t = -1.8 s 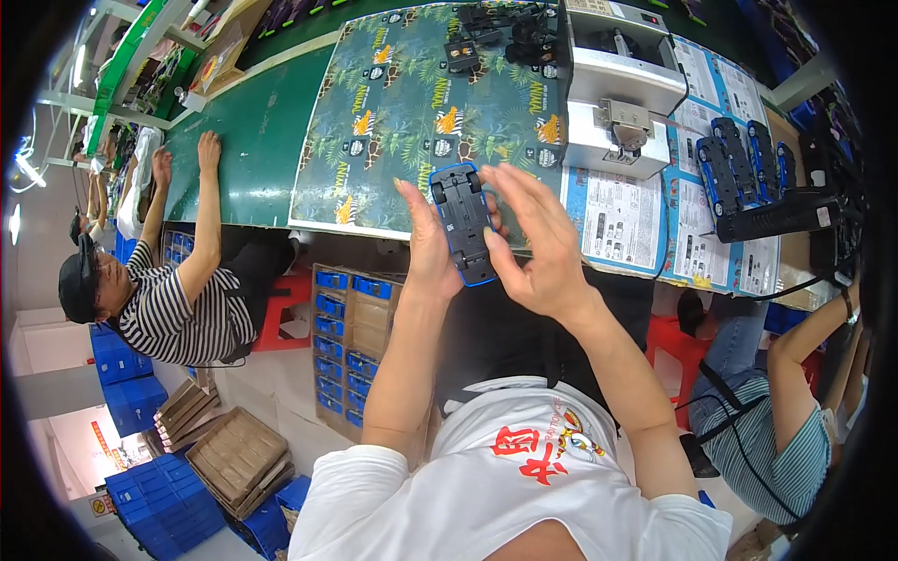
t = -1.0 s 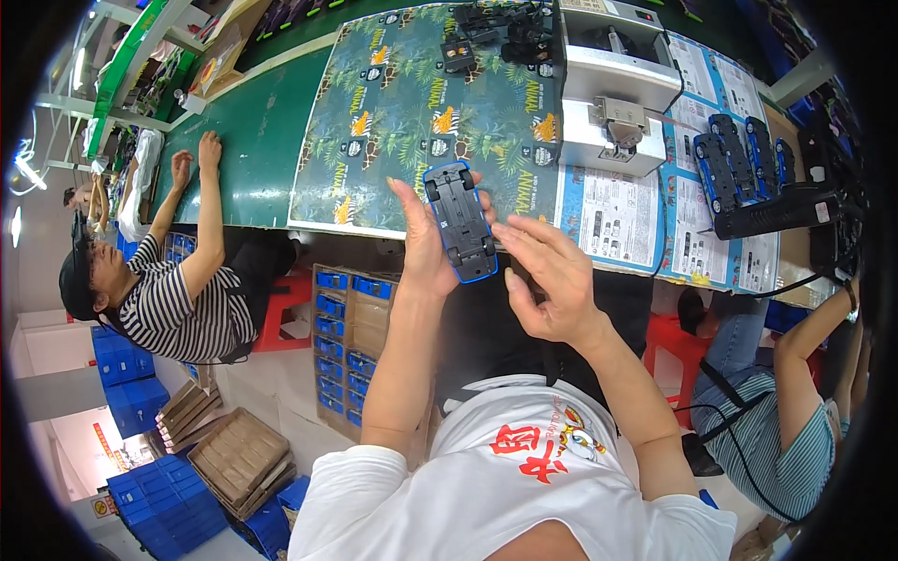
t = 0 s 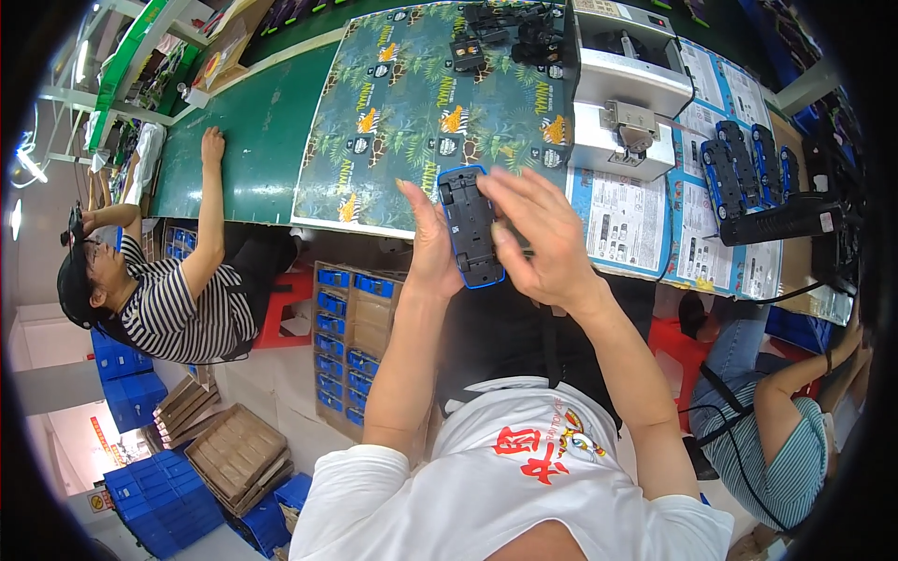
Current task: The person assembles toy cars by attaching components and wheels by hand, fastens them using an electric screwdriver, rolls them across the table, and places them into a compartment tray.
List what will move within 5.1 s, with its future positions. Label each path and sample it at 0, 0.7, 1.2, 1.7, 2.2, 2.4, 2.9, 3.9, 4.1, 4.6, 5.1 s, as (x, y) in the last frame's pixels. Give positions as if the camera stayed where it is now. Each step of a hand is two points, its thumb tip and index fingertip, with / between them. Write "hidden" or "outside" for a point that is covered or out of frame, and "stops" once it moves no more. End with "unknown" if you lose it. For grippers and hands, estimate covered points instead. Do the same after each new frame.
blue toy car with black chassis: (471, 227) (477, 241) (483, 245) (470, 235) (403, 180) (285, 146) (197, 144) stops
blue toy car with black chassis: (720, 178) (720, 178) (720, 178) (720, 178) (720, 178) (720, 178) (720, 178) (748, 218) (683, 277) (558, 237) (571, 224)
black electric screwdriver: (779, 222) (779, 222) (779, 222) (779, 222) (779, 222) (779, 222) (779, 222) hidden hidden (764, 133) (736, 86)
left hand: (390, 187)/(482, 179) (396, 187)/(491, 184) (396, 185)/(489, 183) (401, 180)/(500, 182) (499, 222)/(502, 148) (379, 186)/(347, 115) (353, 254)/(319, 235) (735, 211)/(709, 171) (662, 242)/(653, 218) (553, 199)/(558, 197) (567, 195)/(567, 192)
right hand: (510, 222)/(494, 190) (531, 289)/(516, 263) (530, 284)/(514, 254) (539, 282)/(525, 262) (625, 246)/(620, 230) (618, 247)/(615, 230) (746, 294)/(789, 290) (810, 286)/(818, 274) (838, 301)/(846, 283) (693, 74)/(710, 79) (647, 70)/(669, 75)

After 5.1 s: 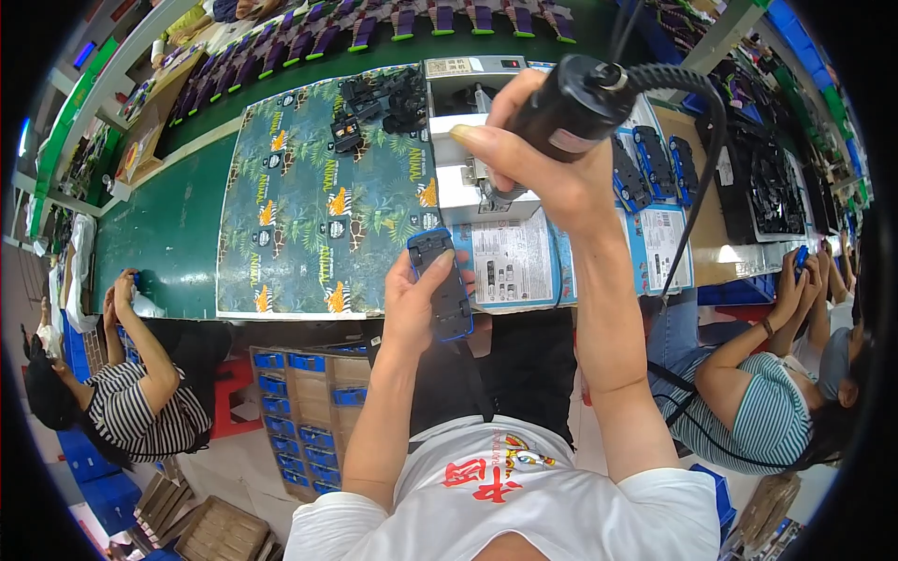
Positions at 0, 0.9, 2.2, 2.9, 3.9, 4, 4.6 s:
blue toy car with black chassis: (442, 286) (441, 298) (417, 286) (412, 283) (419, 279) stops
black electric screwdriver: (558, 123) (532, 248) (595, 183) (532, 298) (571, 159) (577, 163) (565, 166)
left hand: (446, 255)/(448, 250) (468, 264)/(464, 252) (439, 268)/(431, 228) (436, 265)/(423, 230) (443, 268)/(431, 231) stops
right hand: (466, 140)/(493, 135) (515, 223)/(526, 219) (534, 143)/(553, 145) (550, 259)/(536, 255) (484, 134)/(501, 138) (491, 131)/(509, 142) (524, 124)/(522, 145)

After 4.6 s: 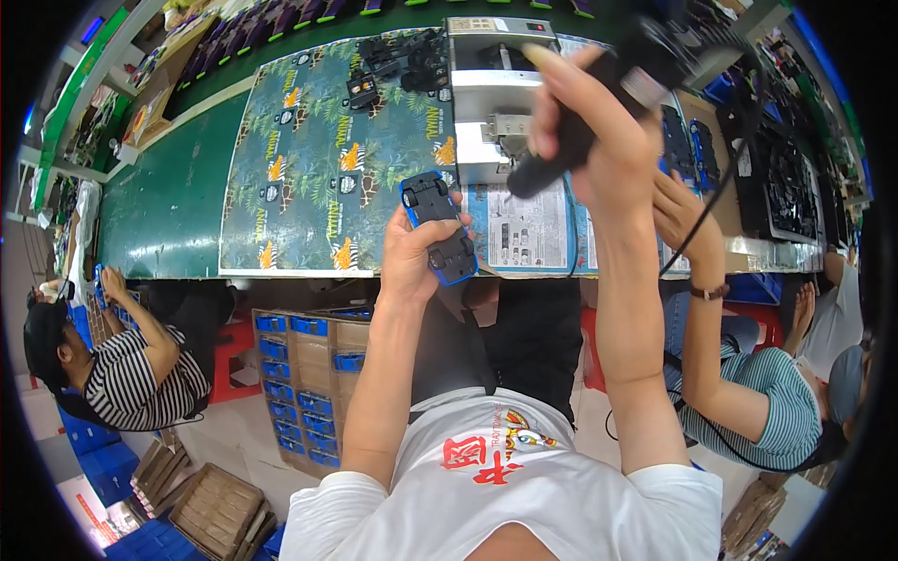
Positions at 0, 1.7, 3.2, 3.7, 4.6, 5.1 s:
blue toy car with black chassis: (439, 230) hidden (100, 273) stops
blue toy car with black chassis: hidden (618, 163) (618, 163) (618, 163) (498, 230) (414, 230)
black electric screwdriver: (600, 112) (567, 251) (663, 220) (691, 243) (704, 235) (640, 118)
right hand: (558, 69)/(554, 93) (495, 279)/(511, 254) (640, 195)/(650, 197) (675, 218)/(685, 224) (727, 212)/(728, 221) (605, 69)/(612, 75)

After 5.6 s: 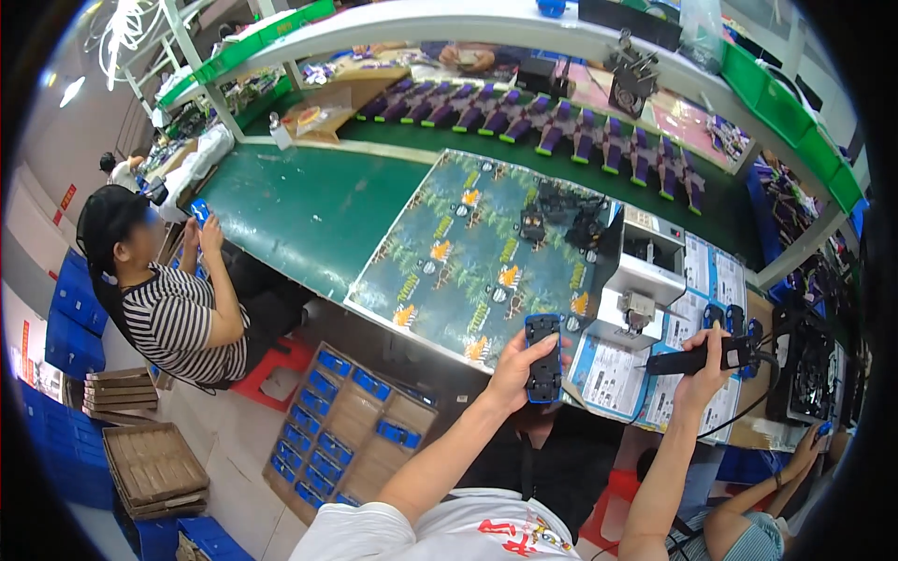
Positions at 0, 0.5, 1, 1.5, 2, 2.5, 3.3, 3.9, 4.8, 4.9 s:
blue toy car with black chassis: (543, 359) (500, 356) (464, 371) (470, 366) (469, 378) (482, 373) (481, 382) (506, 371) (575, 368) (575, 366)
black electric screwdriver: (700, 358) (700, 352) (700, 352) (700, 352) (700, 352) (700, 352) (700, 352) (700, 352) (721, 352) (743, 351)
left hand: (552, 339)/(555, 331) (505, 334)/(507, 320) (471, 347)/(474, 335) (477, 346)/(478, 334) (477, 359)/(479, 345) (494, 352)/(494, 341) (490, 361)/(489, 349) (518, 355)/(514, 345) (588, 355)/(588, 341) (588, 354)/(588, 341)
right hand: (715, 328)/(712, 328) (687, 409)/(690, 387) (717, 323)/(712, 315) (696, 337)/(686, 321) (783, 309)/(776, 290) (786, 285)/(783, 262) (809, 301)/(816, 260) (787, 407)/(785, 389) (728, 326)/(728, 324) (746, 328)/(747, 329)

